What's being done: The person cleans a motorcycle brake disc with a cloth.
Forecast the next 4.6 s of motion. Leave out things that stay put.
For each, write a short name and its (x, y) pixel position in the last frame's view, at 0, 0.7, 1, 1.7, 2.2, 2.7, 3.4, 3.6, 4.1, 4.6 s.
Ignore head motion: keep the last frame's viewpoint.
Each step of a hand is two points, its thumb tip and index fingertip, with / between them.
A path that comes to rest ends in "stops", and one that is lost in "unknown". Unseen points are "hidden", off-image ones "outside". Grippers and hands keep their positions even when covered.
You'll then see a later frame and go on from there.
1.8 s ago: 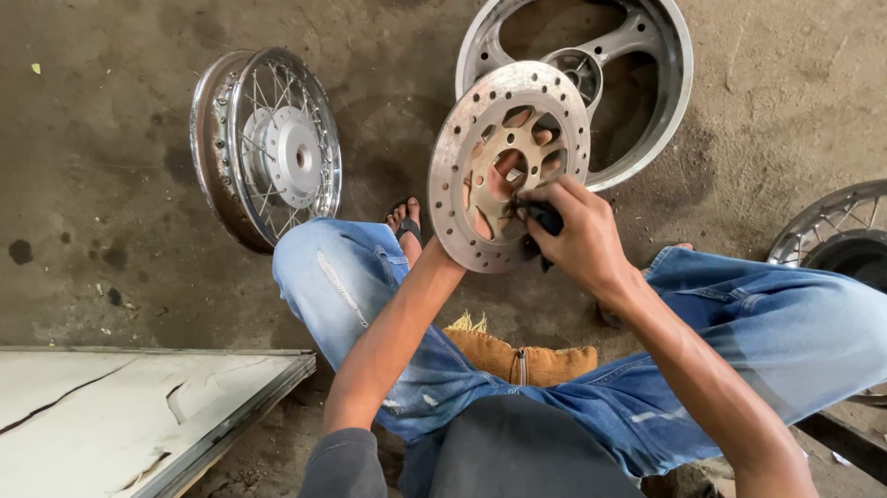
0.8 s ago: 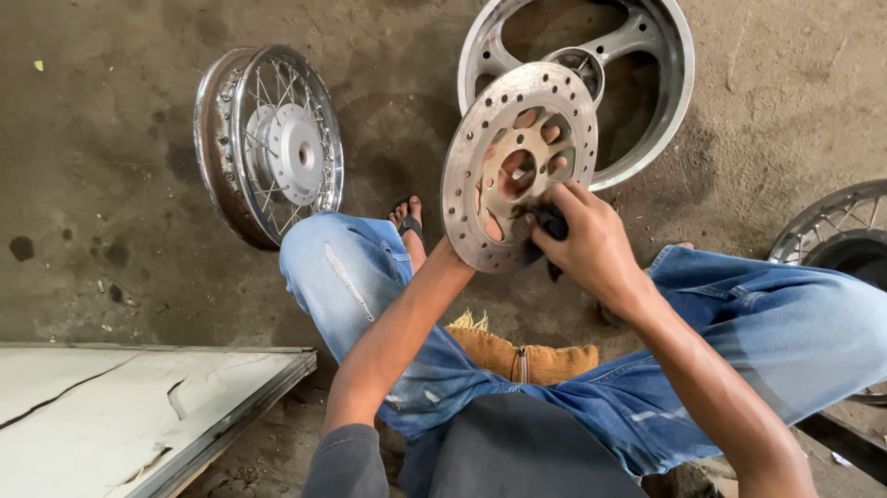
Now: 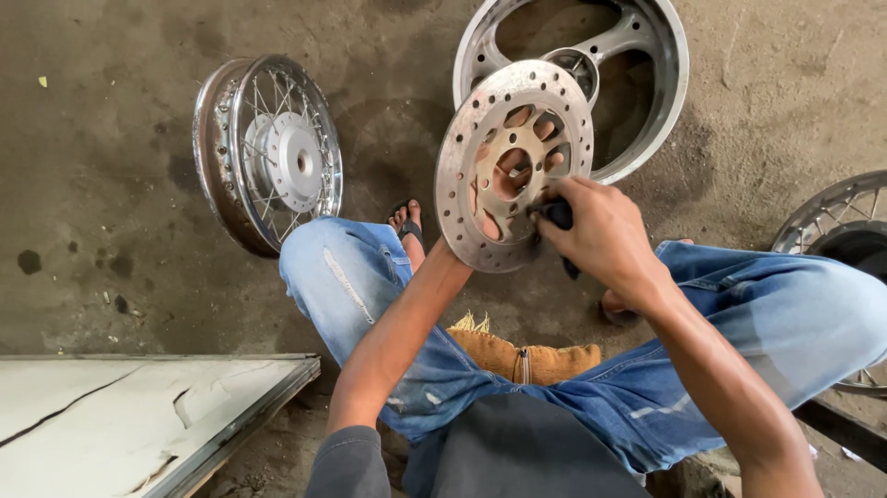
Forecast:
perforated metal brake disc: (514, 166) (518, 169) (515, 171) (508, 168) (507, 169) (509, 167) (506, 165) (512, 160) (490, 152) (519, 157)
dark gray cloth: (557, 217) (550, 227) (613, 213) (623, 178) (621, 194) (617, 199) (557, 205) (533, 230) (569, 224) (541, 205)
left hand: (491, 146)/(528, 116) (500, 163)/(538, 135) (512, 182)/(535, 134) (482, 159)/(528, 145) (476, 160)/(528, 137) (486, 160)/(528, 145) (500, 173)/(525, 130) (508, 174)/(524, 121) (476, 136)/(515, 108) (500, 162)/(528, 127)
right hand: (542, 223)/(549, 197) (548, 230)/(529, 208) (543, 236)/(527, 213) (556, 221)/(531, 202) (545, 228)/(523, 212) (536, 234)/(519, 214) (547, 203)/(542, 177) (529, 217)/(527, 195) (550, 210)/(549, 189) (527, 198)/(534, 174)

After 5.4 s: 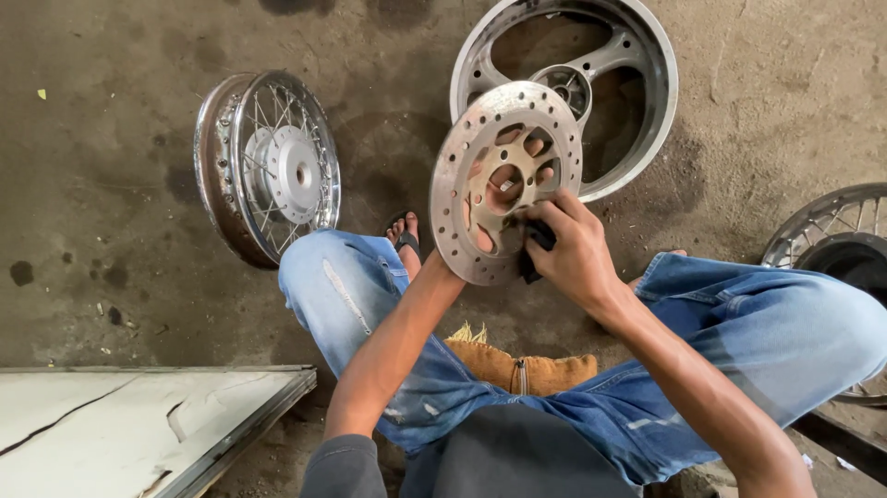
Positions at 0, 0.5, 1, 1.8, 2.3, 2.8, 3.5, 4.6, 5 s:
perforated metal brake disc: (506, 183) (508, 184) (502, 183) (508, 186) (515, 186) (512, 184) (504, 177) (476, 140) (507, 156)
dark gray cloth: (535, 242) (518, 253) (518, 252) (533, 245) (559, 213) (547, 225) (590, 233) (574, 241) (545, 238)
left hand: (481, 167)/(515, 139) (490, 176)/(519, 144) (491, 182)/(519, 142) (489, 179)/(523, 145) (518, 211)/(539, 155) (525, 205)/(539, 166) (496, 195)/(523, 145) (417, 142)/(501, 106) (500, 192)/(529, 135)
right hand: (528, 237)/(525, 214) (529, 248)/(514, 226) (534, 244)/(514, 222) (533, 235)/(528, 215) (542, 203)/(548, 187) (534, 218)/(537, 202) (612, 169)/(616, 159) (567, 219)/(566, 181) (531, 227)/(531, 203)

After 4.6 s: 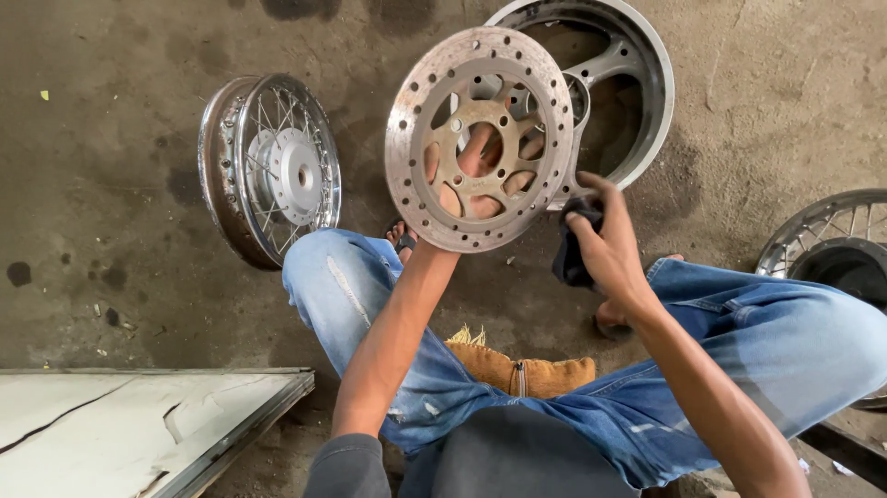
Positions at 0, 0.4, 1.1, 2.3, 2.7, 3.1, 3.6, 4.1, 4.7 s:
perforated metal brake disc: (480, 141) (510, 157) (533, 170) (497, 150) (500, 153) (506, 162) (508, 167) (502, 163) (501, 160)
dark gray cloth: (575, 243) (547, 239) (552, 241) (554, 241) (537, 249) (547, 236) (534, 235) (606, 209) (558, 241)
left hand: (421, 142)/(504, 108) (502, 193)/(532, 137) (516, 176)/(544, 156) (450, 147)/(515, 121) (452, 151)/(514, 128) (522, 195)/(531, 139) (471, 157)/(526, 142) (460, 152)/(525, 126) (452, 154)/(520, 125)
right hand: (568, 221)/(567, 183) (533, 229)/(534, 204) (543, 242)/(548, 214) (539, 239)/(529, 216) (527, 245)/(521, 218) (535, 235)/(532, 208) (535, 234)/(518, 207) (595, 194)/(610, 173) (551, 220)/(561, 199)

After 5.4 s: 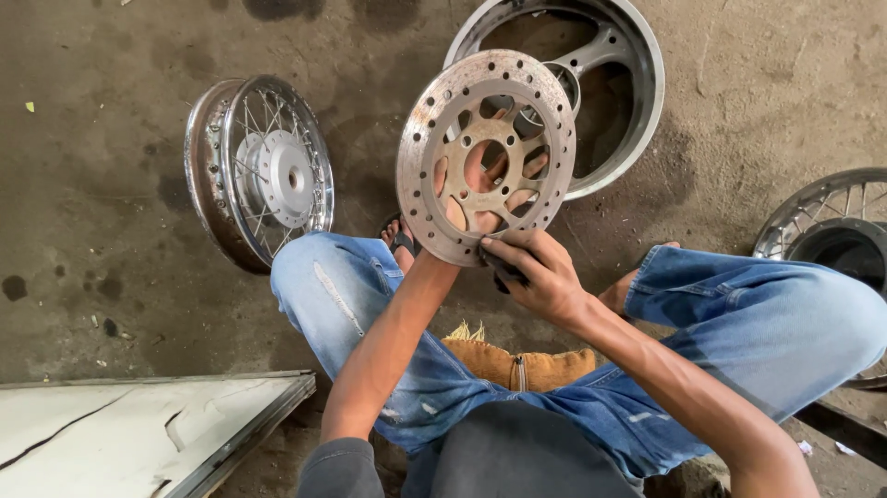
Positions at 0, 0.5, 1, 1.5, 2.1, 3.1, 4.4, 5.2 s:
perforated metal brake disc: (486, 159) (482, 153) (494, 163) (480, 151) (488, 153) (514, 171) (509, 168) (498, 165)
dark gray cloth: (503, 268) (572, 211) (568, 250) (527, 281) (543, 242) (531, 239) (545, 222) (533, 257)
left hand: (435, 157)/(488, 129) (430, 152)/(492, 115) (430, 152)/(491, 112) (431, 153)/(496, 110) (452, 163)/(511, 113) (490, 173)/(538, 153) (478, 170)/(531, 145) (466, 166)/(521, 136)
right hand: (496, 264)/(489, 241) (552, 204)/(561, 178) (560, 207)/(558, 191) (530, 228)/(526, 204) (534, 238)/(535, 209) (525, 245)/(520, 211) (528, 222)/(526, 193) (519, 254)/(515, 225)

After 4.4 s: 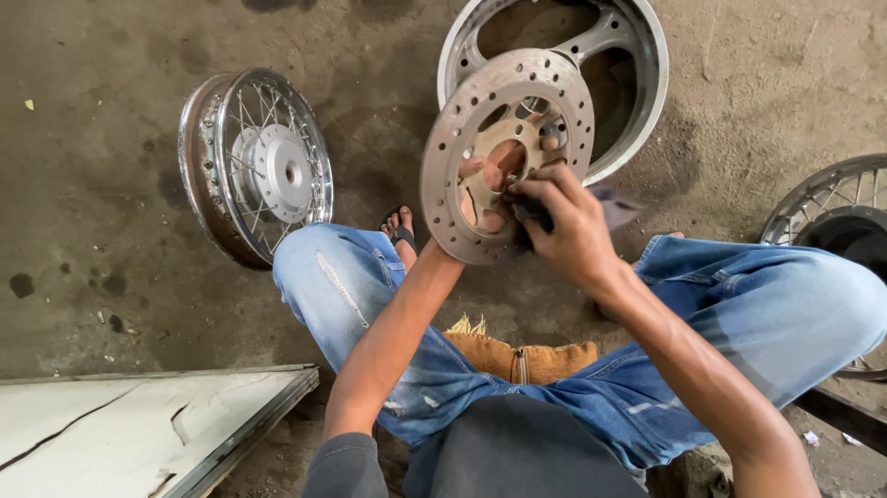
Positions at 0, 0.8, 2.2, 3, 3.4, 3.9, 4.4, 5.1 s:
perforated metal brake disc: (507, 158) (495, 155) (505, 169) (486, 161) (476, 161) (475, 163) (476, 162) (489, 171)
dark gray cloth: (543, 213) (531, 248) (592, 166) (530, 224) (533, 186) (533, 196) (543, 176) (537, 166)
left hand: (476, 160)/(529, 134) (463, 157)/(519, 125) (477, 168)/(520, 140) (451, 162)/(505, 140) (455, 148)/(490, 125) (439, 153)/(485, 127) (441, 149)/(486, 120) (467, 167)/(509, 139)
right hand: (526, 213)/(524, 183) (517, 246)/(513, 216) (570, 167)/(584, 141) (540, 201)/(527, 173) (503, 224)/(489, 194) (515, 248)/(477, 202) (539, 220)/(509, 185) (546, 174)/(549, 148)

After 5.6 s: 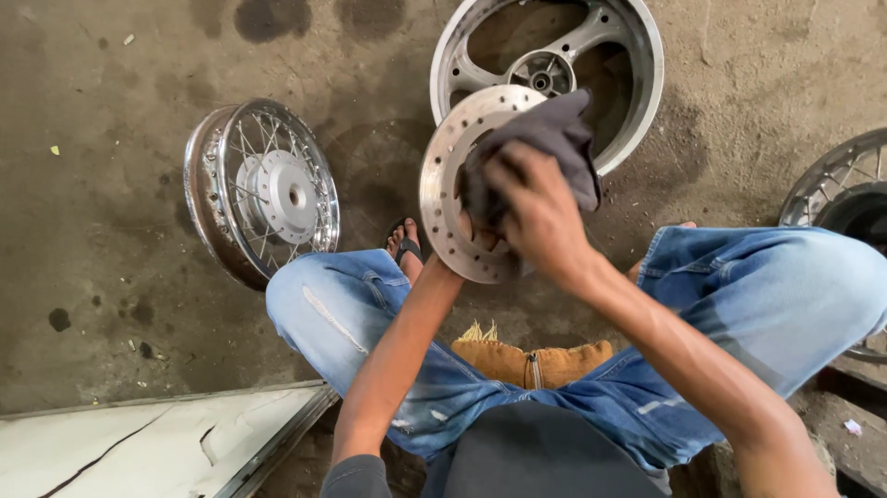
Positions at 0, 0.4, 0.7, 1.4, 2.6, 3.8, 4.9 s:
perforated metal brake disc: (493, 184) (487, 178) (498, 192) (503, 204) (521, 202) (457, 168) (486, 196)
dark gray cloth: (538, 149) (508, 179) (597, 137) (545, 153) (512, 202) (515, 218) (536, 179)
left hand: (488, 211)/(512, 182) (489, 224)/(503, 192) (500, 219)/(507, 185) (517, 235)/(506, 189) (507, 219)/(503, 185) (425, 149)/(465, 124) (440, 175)/(485, 149)
right hand: (505, 216)/(481, 171) (508, 261)/(467, 231) (643, 130)/(629, 118) (511, 213)/(480, 160) (490, 259)/(450, 224) (524, 252)/(496, 212) (552, 184)/(549, 133)

